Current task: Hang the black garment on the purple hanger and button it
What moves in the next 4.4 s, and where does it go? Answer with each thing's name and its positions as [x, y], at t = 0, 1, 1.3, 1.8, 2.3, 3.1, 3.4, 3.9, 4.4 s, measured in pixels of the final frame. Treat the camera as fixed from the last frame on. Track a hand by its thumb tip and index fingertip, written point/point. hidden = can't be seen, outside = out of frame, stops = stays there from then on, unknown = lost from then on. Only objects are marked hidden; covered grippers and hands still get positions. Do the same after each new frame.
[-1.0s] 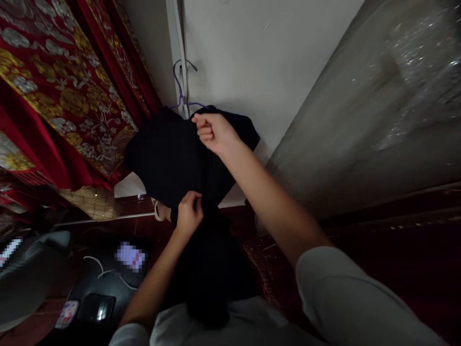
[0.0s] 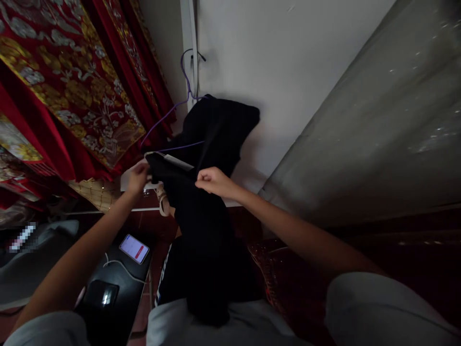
black garment: [202, 197] [201, 197] [192, 204] [191, 205] [196, 204] [209, 185] stops
purple wire hanger: [189, 104] [189, 104] [189, 104] [195, 97] [198, 97] [194, 99] [194, 100] [195, 96] [202, 94]
left hand: [148, 155]/[147, 166] [185, 181]/[178, 190] [163, 191]/[161, 194] [162, 130]/[161, 125] [155, 123]/[163, 131] [158, 121]/[157, 135] [154, 145]/[162, 133] [146, 150]/[153, 124] [143, 147]/[148, 146]
right hand: [196, 185]/[203, 188] [207, 123]/[205, 131] [198, 141]/[206, 150] [198, 146]/[209, 156] [201, 146]/[214, 156] [251, 108]/[257, 109] [254, 111]/[268, 108] [253, 111]/[258, 110] [250, 111]/[255, 111]

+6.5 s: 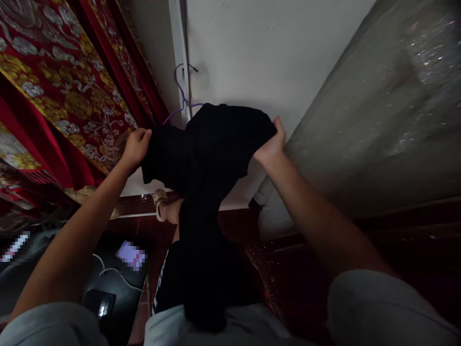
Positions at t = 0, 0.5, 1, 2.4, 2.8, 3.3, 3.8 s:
black garment: [203, 173] [192, 212] [187, 188] [188, 192] [185, 195] [190, 189] [198, 185]
purple wire hanger: [186, 106] [144, 111] [203, 98] [194, 108] stops
left hand: [153, 127]/[149, 138] [165, 127]/[164, 135] [116, 142]/[135, 153] [188, 214]/[179, 213] [179, 221]/[178, 229] [195, 226]/[183, 214] [204, 225]/[205, 223]
right hand: [263, 105]/[238, 121] [201, 156]/[196, 142] [220, 149]/[234, 112] [180, 223]/[173, 222] [184, 231]/[190, 222] [189, 218]/[189, 221] [217, 127]/[217, 134]

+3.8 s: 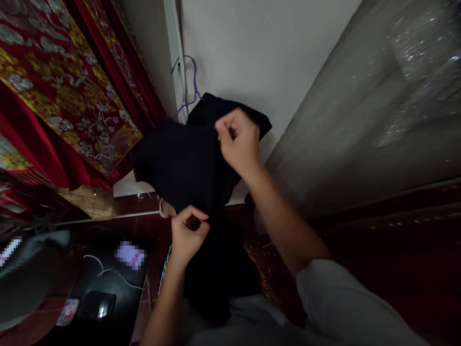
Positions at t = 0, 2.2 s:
black garment: [197, 181] [192, 217]
left hand: [204, 220]/[206, 219] [196, 167]/[200, 179]
right hand: [216, 122]/[216, 129] [200, 146]/[206, 162]

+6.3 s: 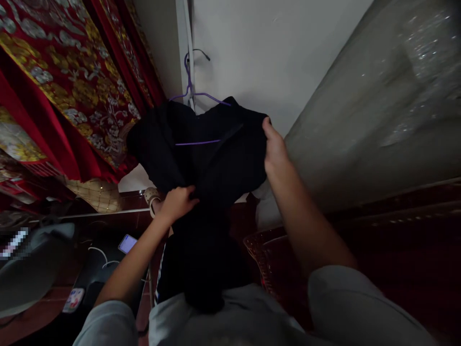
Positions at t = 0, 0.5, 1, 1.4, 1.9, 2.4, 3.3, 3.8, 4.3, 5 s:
black garment: [203, 183] [203, 180] [202, 179] [201, 179] [202, 182] [198, 177] [199, 184] [189, 190] [203, 199] [193, 211]
left hand: [197, 200]/[197, 197] [219, 207]/[192, 184] [207, 211]/[204, 208] [206, 215]/[204, 218] [209, 217]/[211, 219] [227, 226]/[228, 227] [201, 122]/[199, 126] unknown
right hand: [261, 120]/[250, 128] [206, 204]/[209, 198] [201, 204]/[203, 202] [203, 203]/[201, 200] [210, 202]/[212, 205] [208, 123]/[215, 129] [201, 130]/[202, 134] [194, 180]/[196, 182] [181, 187]/[177, 163] [187, 183]/[184, 173]

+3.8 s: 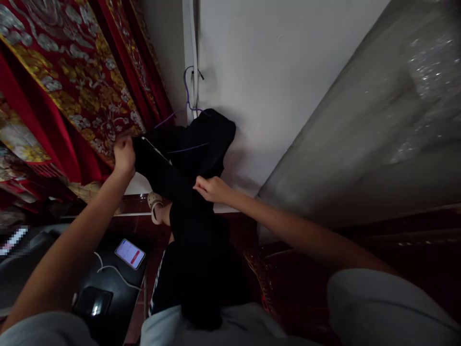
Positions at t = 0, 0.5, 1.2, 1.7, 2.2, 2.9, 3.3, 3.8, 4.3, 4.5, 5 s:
black garment: [189, 197] [202, 207] [191, 219] [199, 201] [191, 211] [195, 209] [199, 203] [209, 178] [212, 176] [214, 165] [188, 229]
purple wire hanger: [190, 110] [190, 110] [190, 110] [190, 110] [190, 110] [190, 110] [194, 109] [190, 102] [191, 107] [183, 96] [147, 149]
right hand: [194, 187]/[197, 189] [181, 193]/[178, 169] [186, 191]/[184, 181] [211, 140]/[211, 136] [213, 149]/[219, 151] [213, 155]/[218, 159] [222, 149]/[218, 141] unknown

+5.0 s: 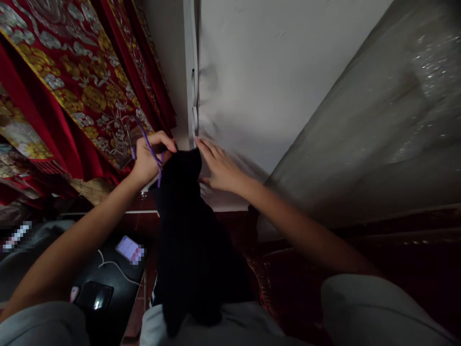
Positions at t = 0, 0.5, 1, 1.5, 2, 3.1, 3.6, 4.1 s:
black garment: [187, 226] [198, 187] [191, 198] [190, 192] [198, 190] [200, 182] [203, 187] [196, 194]
purple wire hanger: [148, 146] [208, 104] [198, 108] [203, 107] stops
right hand: [199, 176]/[192, 145] [231, 154]/[243, 120] [219, 156]/[236, 119] [194, 205]/[197, 215] [199, 202]/[203, 217] [207, 102]/[211, 120] [209, 121]/[210, 135] [200, 180]/[207, 189]

